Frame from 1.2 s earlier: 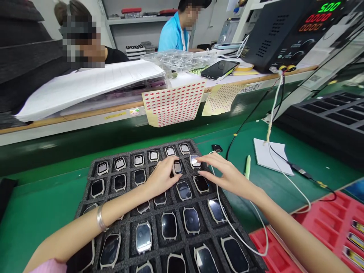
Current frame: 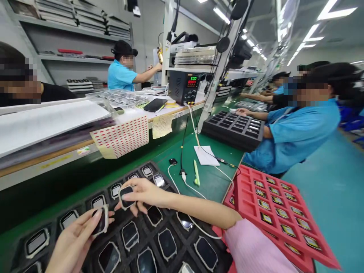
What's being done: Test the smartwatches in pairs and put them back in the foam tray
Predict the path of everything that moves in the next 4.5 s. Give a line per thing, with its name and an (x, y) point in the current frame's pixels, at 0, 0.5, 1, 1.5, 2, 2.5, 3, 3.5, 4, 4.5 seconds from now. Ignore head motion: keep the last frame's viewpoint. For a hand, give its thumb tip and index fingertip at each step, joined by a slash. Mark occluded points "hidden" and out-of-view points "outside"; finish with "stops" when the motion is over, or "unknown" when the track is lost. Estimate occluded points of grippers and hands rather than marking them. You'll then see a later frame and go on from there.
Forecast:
silver smartwatch: (100, 220) (100, 222) (101, 224) (100, 228) (98, 226) (94, 227) (94, 225) (99, 222) (101, 224) (93, 224)
silver smartwatch: (126, 196) (119, 203) (116, 205) (115, 210) (115, 211) (115, 209) (115, 210) (119, 209) (120, 208) (119, 200)
left hand: (105, 211)/(107, 207) (110, 215)/(108, 200) (109, 221)/(107, 202) (107, 225)/(108, 205) (106, 224)/(107, 206) (102, 223)/(103, 205) (104, 221)/(102, 203) (100, 225)/(101, 208) (103, 225)/(104, 208) (95, 221)/(96, 207)
right hand: (122, 198)/(119, 193) (122, 199)/(114, 193) (123, 203)/(111, 197) (120, 209)/(108, 201) (120, 210)/(108, 202) (119, 209)/(108, 201) (120, 209)/(108, 198) (123, 211)/(112, 199) (121, 209)/(113, 197) (122, 209)/(112, 194)

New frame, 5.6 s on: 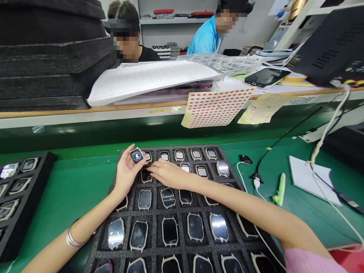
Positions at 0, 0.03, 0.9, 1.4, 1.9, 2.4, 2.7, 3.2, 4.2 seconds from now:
silver smartwatch: (136, 156) (134, 157) (148, 183) (153, 189) (153, 190) (152, 190) (152, 190) (151, 189) (155, 184)
silver smartwatch: (146, 175) (146, 175) (170, 174) (168, 183) (168, 186) (169, 185) (169, 185) (170, 184) (174, 182)
left hand: (146, 159)/(135, 145) (144, 160)/(133, 146) (158, 185)/(149, 166) (162, 192)/(160, 178) (159, 193)/(161, 181) (158, 193)/(161, 180) (159, 192)/(161, 180) (158, 193)/(161, 180) (155, 188)/(158, 172)
right hand: (152, 175)/(148, 173) (149, 175)/(147, 173) (174, 178)/(166, 161) (174, 184)/(163, 172) (173, 186)/(162, 175) (173, 186)/(163, 175) (173, 186)/(163, 175) (174, 186)/(164, 174) (176, 184)/(167, 168)

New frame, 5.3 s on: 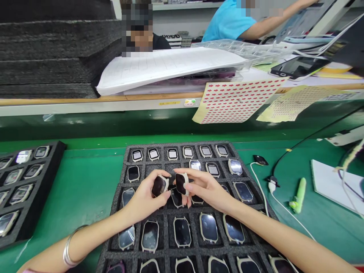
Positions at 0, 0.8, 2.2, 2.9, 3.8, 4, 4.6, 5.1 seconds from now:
silver smartwatch: (160, 186) (160, 187) (157, 182) (163, 180) (142, 170) (129, 161) (124, 168) (140, 176)
silver smartwatch: (181, 184) (182, 185) (185, 183) (186, 181) (172, 172) (168, 170) (168, 167) (168, 167)
silver smartwatch: (133, 173) (133, 173) (133, 173) (133, 173) (133, 173) (133, 173) (150, 172) (167, 171)
left hand: (168, 191)/(169, 176) (167, 191)/(171, 177) (164, 185)/(167, 173) (164, 178)/(169, 170) (148, 172)/(146, 158) (135, 163)/(135, 150) (134, 169)/(134, 154) (149, 180)/(150, 163)
right hand: (184, 185)/(174, 170) (184, 187)/(173, 174) (187, 184)/(176, 172) (186, 178)/(177, 165) (173, 181)/(168, 165) (165, 177)/(158, 160) (128, 174)/(127, 175) (169, 169)/(161, 157)

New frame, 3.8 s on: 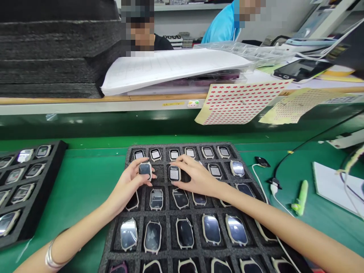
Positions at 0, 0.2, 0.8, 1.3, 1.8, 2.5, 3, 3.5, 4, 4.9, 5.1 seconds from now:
silver smartwatch: (145, 171) (132, 162) (126, 168) (142, 177) (146, 183) (148, 190) (148, 189) (145, 183) (143, 185) (152, 181) (152, 182)
silver smartwatch: (175, 173) (170, 171) (169, 167) stops
silver smartwatch: (135, 174) (135, 174) (152, 173) (170, 172) (171, 185) (169, 186) (170, 186) (170, 184) (172, 181) (174, 180) (175, 181)
left hand: (150, 173)/(148, 158) (138, 164)/(138, 151) (137, 170)/(137, 154) (152, 181)/(152, 164) (156, 186)/(157, 167) (154, 194)/(160, 179) (154, 192)/(159, 179) (151, 188)/(156, 173) (150, 187)/(155, 173) (152, 179)/(158, 171) (153, 181)/(159, 171)
right hand: (175, 183)/(170, 166) (167, 178)/(160, 161) (130, 174)/(129, 175) (172, 171)/(164, 158) (175, 188)/(161, 171) (172, 188)/(159, 172) (171, 190)/(160, 172) (171, 189)/(160, 171) (174, 186)/(163, 171) (174, 179)/(166, 165) (173, 181)/(166, 166)

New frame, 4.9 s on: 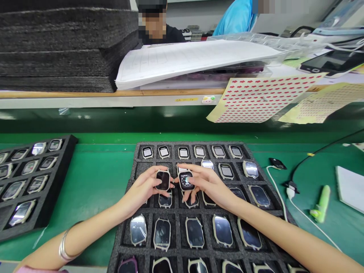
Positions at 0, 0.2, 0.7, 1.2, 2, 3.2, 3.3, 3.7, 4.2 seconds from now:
silver smartwatch: (163, 180) (163, 181) (150, 166) (131, 154) (147, 173) (155, 187) (155, 185) (154, 185) (153, 182)
silver smartwatch: (186, 180) (187, 181) (172, 171) (163, 166) stops
silver smartwatch: hidden hidden (140, 195) (140, 195) (169, 177) (177, 183) stops
left hand: (163, 178)/(169, 169) (164, 180)/(170, 170) (154, 170)/(155, 153) (137, 155)/(139, 143) (157, 177)/(158, 160) (162, 191)/(167, 178) (162, 190)/(166, 177) (160, 187)/(164, 176) (160, 186)/(164, 173)
right hand: (186, 178)/(177, 164) (185, 180)/(177, 165) (169, 184)/(164, 161) (144, 188)/(141, 186) (165, 182)/(162, 171) (182, 180)/(170, 169) stops

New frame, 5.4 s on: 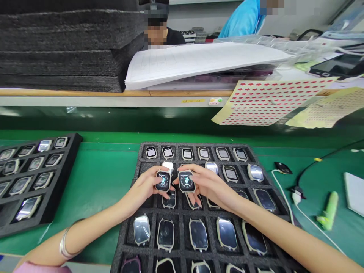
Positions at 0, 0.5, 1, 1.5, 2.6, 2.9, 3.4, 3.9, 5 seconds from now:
left hand: (164, 176)/(171, 170) (162, 177)/(169, 169) (168, 186)/(168, 174) (167, 189)/(170, 174) (164, 185)/(167, 172) (163, 184)/(167, 172) (164, 183)/(166, 169) (166, 175)/(170, 167) (159, 184)/(167, 167)
right hand: (189, 176)/(180, 169) (188, 180)/(178, 169) (188, 185)/(178, 171) (187, 187)/(176, 169) (187, 187)/(175, 168) (188, 187)/(175, 168) (188, 188)/(175, 169) (187, 180)/(179, 169) (185, 194)/(178, 163)

